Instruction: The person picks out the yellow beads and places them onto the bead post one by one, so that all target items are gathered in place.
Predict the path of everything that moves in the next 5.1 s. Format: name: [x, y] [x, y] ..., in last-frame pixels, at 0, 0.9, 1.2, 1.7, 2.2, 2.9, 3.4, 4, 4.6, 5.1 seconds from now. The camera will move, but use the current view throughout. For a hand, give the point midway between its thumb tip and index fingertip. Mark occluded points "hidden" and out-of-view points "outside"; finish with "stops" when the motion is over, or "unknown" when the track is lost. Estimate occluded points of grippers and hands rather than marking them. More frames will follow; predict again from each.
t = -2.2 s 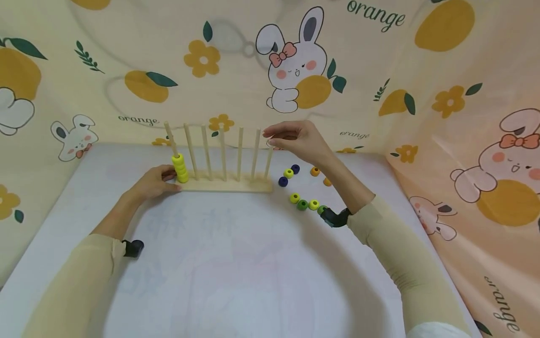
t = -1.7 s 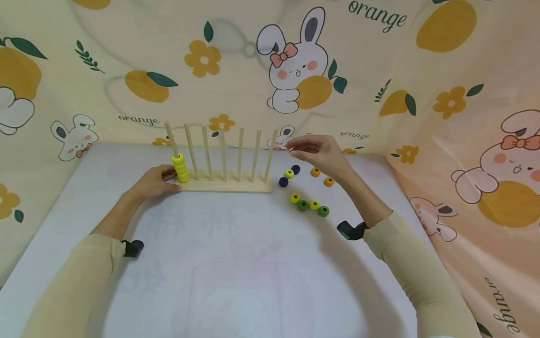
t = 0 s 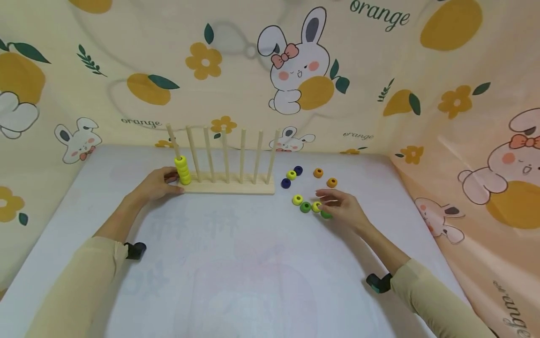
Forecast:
yellow wooden bead: [317, 207] [317, 205] [316, 200] [318, 185] [313, 169] [301, 148] [289, 131] [262, 120] [238, 115] [216, 109]
right hand: [323, 200] [318, 205] [318, 200] [320, 186] [315, 170] [303, 150] [291, 132] [264, 121] [241, 115] [219, 111]

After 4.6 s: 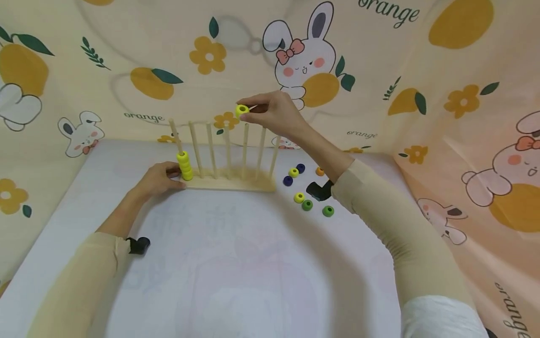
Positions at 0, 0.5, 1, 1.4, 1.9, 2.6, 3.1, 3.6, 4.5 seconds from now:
yellow wooden bead: [242, 111] [220, 106] [197, 107] [181, 110] [170, 115] [170, 122] [180, 152] stops
right hand: [244, 112] [223, 107] [200, 108] [185, 111] [175, 117] [176, 121] [179, 113] [195, 103] [258, 110]

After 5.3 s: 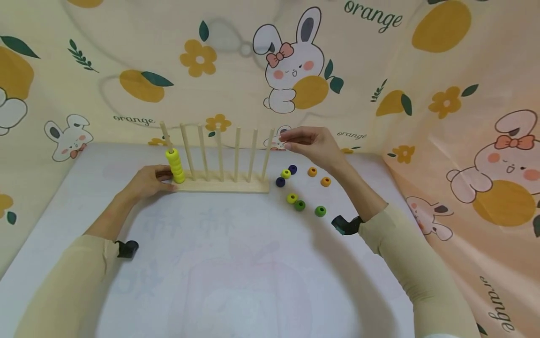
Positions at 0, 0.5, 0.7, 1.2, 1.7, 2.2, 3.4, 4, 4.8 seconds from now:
yellow wooden bead: [292, 199] [292, 199] [292, 199] [292, 199] [291, 198] [290, 197] [289, 173] [288, 157] [264, 133]
right hand: [288, 142] [293, 171] [295, 179] [301, 189] [296, 196] [294, 196] [293, 173] [292, 156] [269, 133]

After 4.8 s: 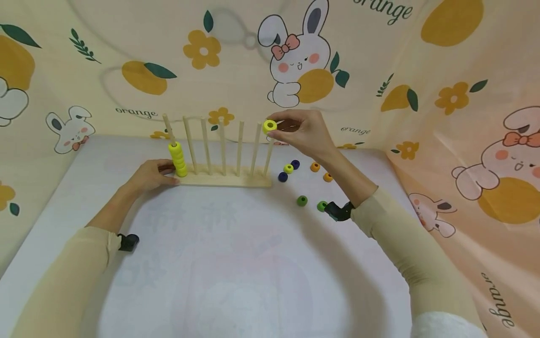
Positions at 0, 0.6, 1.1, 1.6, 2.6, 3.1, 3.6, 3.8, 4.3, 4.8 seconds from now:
yellow wooden bead: [269, 127] [244, 113] [226, 109] [200, 104] [168, 108] [163, 112] [164, 116] [172, 142] stops
right hand: [273, 128] [248, 113] [231, 109] [205, 104] [171, 108] [168, 112] [169, 116] [171, 115] [175, 104] [208, 97]

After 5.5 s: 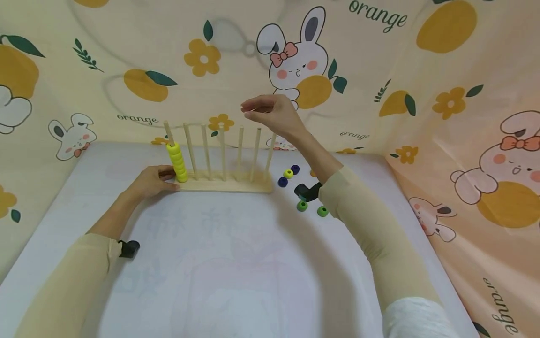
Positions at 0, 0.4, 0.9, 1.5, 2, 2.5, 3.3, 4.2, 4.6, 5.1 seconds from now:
yellow wooden bead: [289, 174] [289, 174] [289, 174] [289, 174] [289, 174] [289, 174] [287, 173] [291, 168] [292, 158] [292, 144]
right hand: [249, 111] [270, 119] [288, 129] [297, 149] [301, 163] [301, 172] [293, 173] [297, 167] [297, 158] [296, 144]

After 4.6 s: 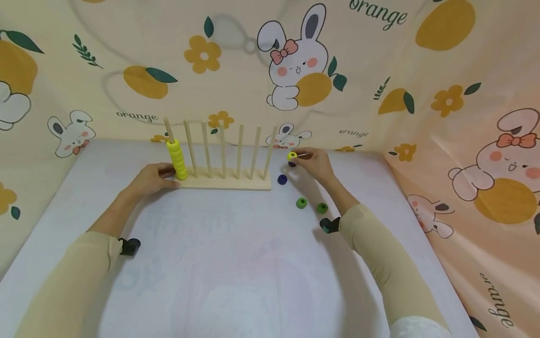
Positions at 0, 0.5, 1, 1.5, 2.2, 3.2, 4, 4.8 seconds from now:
yellow wooden bead: [292, 156] [292, 141] [290, 131] [283, 118] [258, 108] [208, 106] [177, 108] [165, 115]
right hand: [296, 156] [296, 142] [295, 130] [288, 118] [264, 108] [213, 106] [181, 109] [170, 116]

